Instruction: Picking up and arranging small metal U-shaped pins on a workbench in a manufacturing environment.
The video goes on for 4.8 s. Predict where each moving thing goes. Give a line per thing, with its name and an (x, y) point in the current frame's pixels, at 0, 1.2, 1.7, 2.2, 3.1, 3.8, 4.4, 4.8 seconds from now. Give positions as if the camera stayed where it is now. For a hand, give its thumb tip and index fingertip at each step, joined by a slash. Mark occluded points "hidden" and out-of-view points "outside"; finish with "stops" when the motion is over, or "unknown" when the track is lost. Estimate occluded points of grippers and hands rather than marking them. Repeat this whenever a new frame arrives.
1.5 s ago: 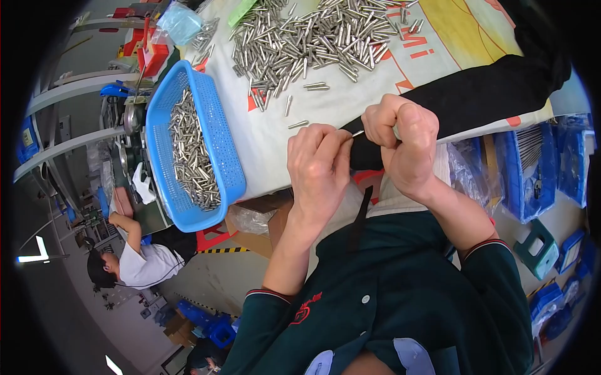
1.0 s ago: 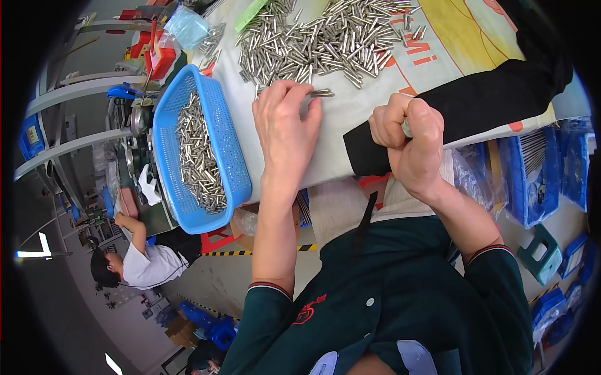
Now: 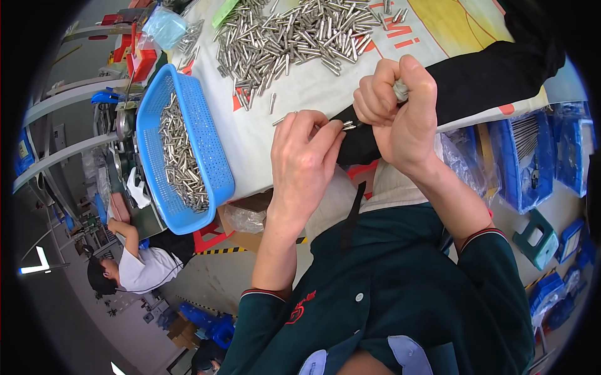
hand tool with tape-wrapped handle: (399, 92) (403, 90) (411, 93) (409, 93) (392, 111) (398, 110) (400, 104) (417, 90)
pair of metal pins: (347, 126) (348, 125) (347, 124) (333, 118) (311, 110) hidden hidden (286, 111)
pair of metal pins: hidden hidden hidden hidden hidden (336, 72) (341, 117) (350, 131)
right hand: (407, 54)/(393, 106) (409, 55)/(391, 107) (420, 57)/(403, 109) (418, 57)/(401, 109) (400, 81)/(383, 126) (412, 82)/(387, 126) (406, 74)/(385, 117) (424, 57)/(404, 105)

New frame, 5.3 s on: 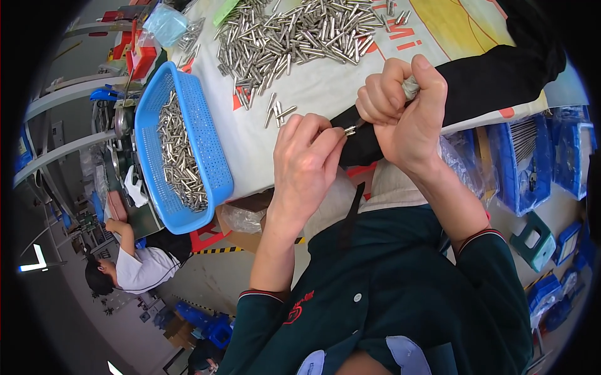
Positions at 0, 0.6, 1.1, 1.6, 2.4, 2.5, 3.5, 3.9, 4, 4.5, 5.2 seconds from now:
hand tool with tape-wrapped handle: (408, 89) (392, 103) (413, 108) (398, 115) (377, 132) (378, 132) (393, 117) (413, 99) (412, 99) (394, 109) (367, 125)
pair of metal pins: hidden hidden hidden hidden hidden hidden (328, 96) (345, 128) stops
left hand: (338, 140)/(338, 135) (337, 141)/(337, 138) (337, 138)/(337, 135) (336, 136)/(335, 133) (304, 111)/(302, 101) (300, 109)/(299, 99) (315, 106)/(315, 99) (335, 141)/(333, 134) stops
right hand: (418, 51)/(402, 106) (398, 71)/(382, 121) (426, 73)/(402, 123) (407, 81)/(384, 129) (372, 109)/(366, 143) (372, 109)/(366, 144) (404, 85)/(382, 130) (422, 64)/(402, 115) (418, 65)/(399, 115) unknown

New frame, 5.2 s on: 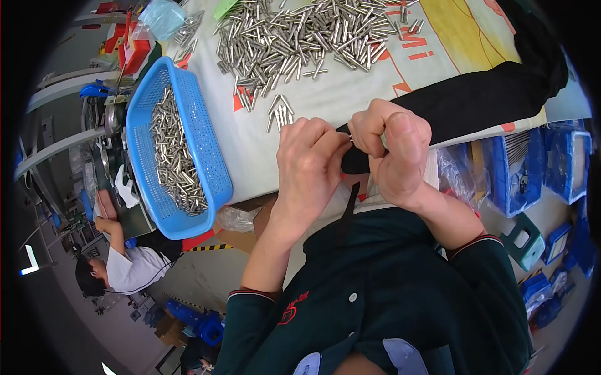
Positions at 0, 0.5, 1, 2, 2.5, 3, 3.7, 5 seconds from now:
hand tool with tape-wrapped handle: (385, 140) (429, 110) (423, 109) (398, 128) (394, 122) (396, 122) (400, 123) (409, 117)
pair of metal pins: (348, 137) (355, 135) (353, 135) (353, 131) (303, 115) hidden hidden hidden
left hand: (341, 145)/(341, 141) (340, 142)/(339, 137) (339, 144)/(339, 137) (343, 142)/(342, 140) (302, 124)/(295, 126) (316, 67)/(297, 78) (317, 78)/(311, 75) (336, 139)/(340, 134)
right hand: (386, 110)/(372, 149) (447, 74)/(414, 124) (438, 73)/(410, 123) (398, 102)/(382, 139) (391, 92)/(379, 135) (398, 94)/(380, 134) (399, 94)/(384, 136) (415, 89)/(394, 129)

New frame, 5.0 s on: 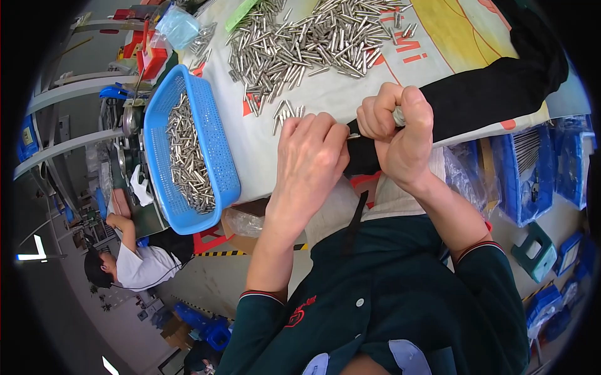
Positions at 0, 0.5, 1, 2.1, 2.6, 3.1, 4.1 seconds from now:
hand tool with tape-wrapped handle: (398, 116) (411, 100) (409, 100) (415, 116) (383, 131) (391, 130) (395, 129)
left hand: (336, 143)/(339, 137) (344, 147)/(346, 140) (343, 146)/(345, 140) (344, 146)/(344, 141) (344, 142)/(344, 139) (340, 138)/(340, 127) (333, 74)/(321, 82)
right hand: (400, 88)/(385, 129) (419, 64)/(402, 115) (419, 66)/(402, 116) (425, 81)/(404, 129) (392, 105)/(374, 143) (392, 101)/(378, 142) (398, 104)/(382, 142)

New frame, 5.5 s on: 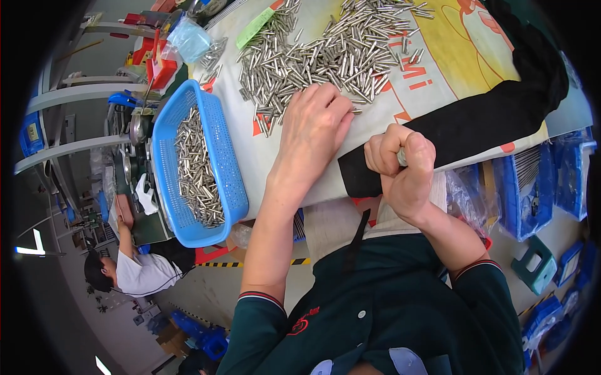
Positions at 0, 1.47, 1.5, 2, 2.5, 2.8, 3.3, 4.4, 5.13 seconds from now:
hand tool with tape-wrapped handle: (401, 157) (412, 144) (413, 143) (418, 140) (414, 139) (409, 142) (400, 147) (410, 116) (392, 136)
small bunch of metal pins: (355, 110) (357, 164) (358, 163) (357, 160) (358, 159) (358, 159) (358, 161) hidden (360, 159)
left hand: (344, 117)/(344, 109) (346, 178)/(347, 167) (346, 178)/(347, 167) (348, 175)/(352, 165) (349, 177)/(352, 166) stops
right hand: (403, 133)/(387, 168) (422, 116)/(400, 156) (424, 115)/(401, 155) (430, 105)/(409, 154) (425, 104)/(404, 153) unknown

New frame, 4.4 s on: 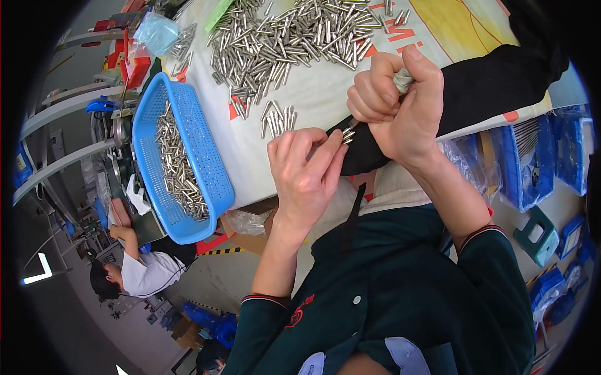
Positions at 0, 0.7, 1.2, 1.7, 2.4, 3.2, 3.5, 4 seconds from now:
hand tool with tape-wrapped handle: (402, 81) (382, 104) (393, 96) (403, 88) (417, 87) (432, 86) (418, 92) hidden
small bunch of metal pins: hidden (348, 133) (322, 125) (297, 118) stops
small metal pin: hidden hidden hidden hidden (265, 87) (351, 136) stops
right hand: (407, 43)/(395, 101) (385, 70)/(373, 121) unknown

